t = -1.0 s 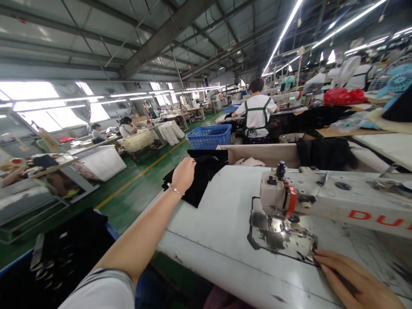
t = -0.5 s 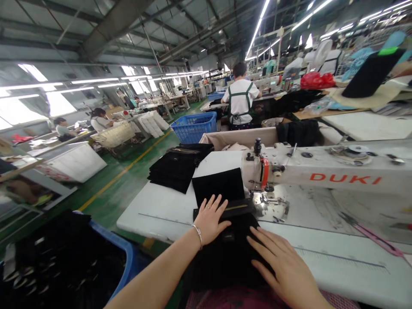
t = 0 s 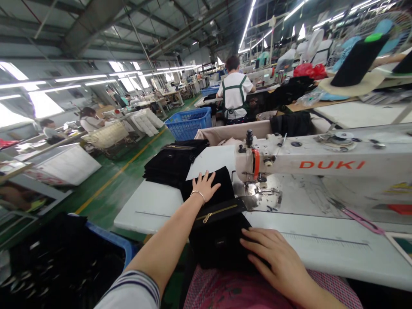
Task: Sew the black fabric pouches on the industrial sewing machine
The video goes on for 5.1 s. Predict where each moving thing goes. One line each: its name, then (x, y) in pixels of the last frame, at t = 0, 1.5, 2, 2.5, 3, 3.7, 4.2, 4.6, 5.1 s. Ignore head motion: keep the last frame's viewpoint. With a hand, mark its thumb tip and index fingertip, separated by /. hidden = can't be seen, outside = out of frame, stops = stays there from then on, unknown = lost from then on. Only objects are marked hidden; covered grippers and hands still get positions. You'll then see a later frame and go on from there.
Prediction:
black fabric zipper pouch: (218, 221) (230, 254) (231, 252) (233, 252) (208, 259) (225, 211) (221, 203) stops
left hand: (221, 185)/(218, 175) (221, 244)/(219, 236) (223, 244)/(221, 238) (227, 247)/(225, 240) (224, 227)/(228, 223) (241, 189)/(243, 188) (243, 195)/(250, 193) (243, 198)/(251, 193) (242, 198)/(251, 193)
right hand: (255, 256)/(241, 242) (245, 250)/(247, 256) (244, 250)/(244, 250) (246, 247)/(248, 252) (239, 252)/(232, 257) (252, 204)/(243, 202) (253, 204)/(247, 201) stops

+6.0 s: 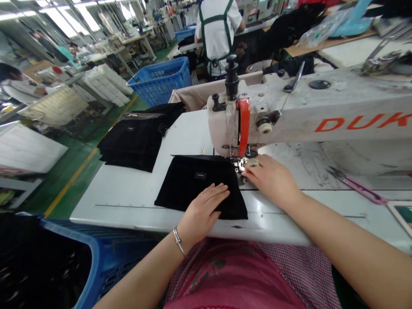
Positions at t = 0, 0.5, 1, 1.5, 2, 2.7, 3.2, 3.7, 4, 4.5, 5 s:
left hand: (216, 209)/(231, 191) (209, 192)/(218, 180) (212, 208)/(229, 192) (219, 218)/(233, 214) (231, 218)/(234, 207) (234, 223)/(234, 213) (215, 214)/(221, 216) (225, 214)/(227, 213) (224, 216)/(228, 216) (226, 220)/(231, 217) (232, 217)/(242, 205)
right hand: (246, 176)/(251, 175) (245, 225)/(240, 227) (251, 226)/(239, 218) (256, 224)/(253, 222) (239, 225)/(246, 218) (244, 222)/(245, 217) (244, 218)/(239, 215) (241, 212)/(237, 210) (239, 218)/(242, 219) (252, 228)/(241, 215) (246, 230)/(237, 225)

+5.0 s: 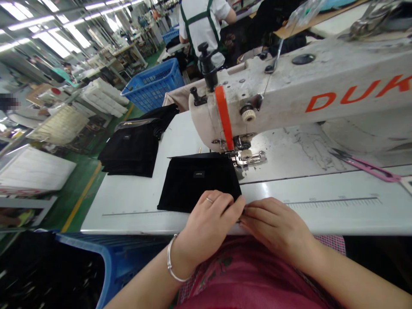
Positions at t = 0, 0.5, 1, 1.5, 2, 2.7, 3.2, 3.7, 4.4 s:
black fabric zipper pouch: (200, 182) (201, 183) (201, 184) (199, 180) (195, 165) (190, 147) (190, 145) (190, 199) (219, 221)
left hand: (233, 212)/(242, 200) (235, 219)/(245, 210) (235, 221)/(244, 216) (235, 217)/(242, 215) (230, 192)/(236, 193) (227, 162)/(231, 162) (225, 160)/(229, 160) (223, 165)/(230, 164) (225, 172)/(233, 164)
right hand: (249, 224)/(240, 221) (253, 228)/(245, 227) (253, 228)/(246, 228) (253, 226)/(239, 216) (245, 205)/(234, 196) (240, 185)/(233, 176) (240, 181)/(234, 177) (251, 169)/(250, 165) (245, 180)/(234, 177)

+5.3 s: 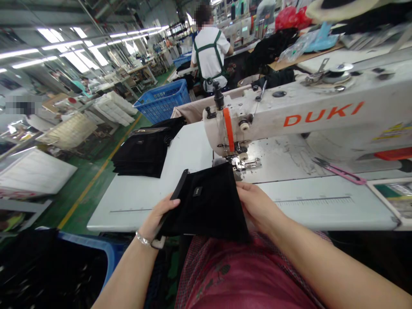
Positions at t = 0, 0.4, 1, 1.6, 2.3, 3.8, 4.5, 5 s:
black fabric zipper pouch: (209, 203) (213, 213) (213, 207) (213, 208) (212, 206) (209, 172) (205, 153) (203, 145)
left hand: (182, 200)/(187, 192) (185, 235)/(181, 219) (240, 264)/(250, 254) (237, 260)/(247, 256) (236, 262)/(245, 259) (233, 206)/(237, 205) (227, 176)/(233, 176) (225, 163)/(230, 166)
right hand: (226, 195)/(233, 198) (240, 254)/(243, 255) (243, 258)/(249, 266) (243, 264)/(249, 270) (245, 256)/(251, 273) (247, 211)/(236, 204) (240, 187)/(234, 180) (240, 181)/(234, 178)

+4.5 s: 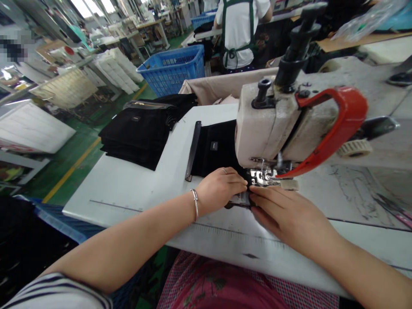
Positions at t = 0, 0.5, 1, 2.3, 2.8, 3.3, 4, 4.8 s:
black fabric zipper pouch: (218, 151) (216, 139) (212, 144) (214, 208) (212, 206) (211, 189) (210, 160) (212, 149)
left hand: (242, 190)/(249, 192) (241, 170)/(246, 174) (238, 180)/(245, 175) (261, 274)/(264, 240) (254, 261)/(260, 240) (250, 233)/(256, 218) (246, 193)/(250, 185) (240, 186)/(246, 186)
right hand: (257, 210)/(251, 198) (258, 201)/(251, 193) (271, 192)/(270, 185) (285, 246)/(287, 267) (281, 226)/(268, 233) (270, 217)/(252, 213) (265, 200)/(252, 184) (269, 185)/(273, 188)

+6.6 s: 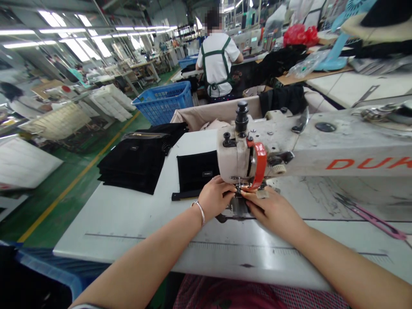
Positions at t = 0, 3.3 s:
left hand: (234, 192)/(238, 191) (158, 196)/(163, 189)
right hand: (252, 203)/(242, 196) (336, 202)/(340, 181)

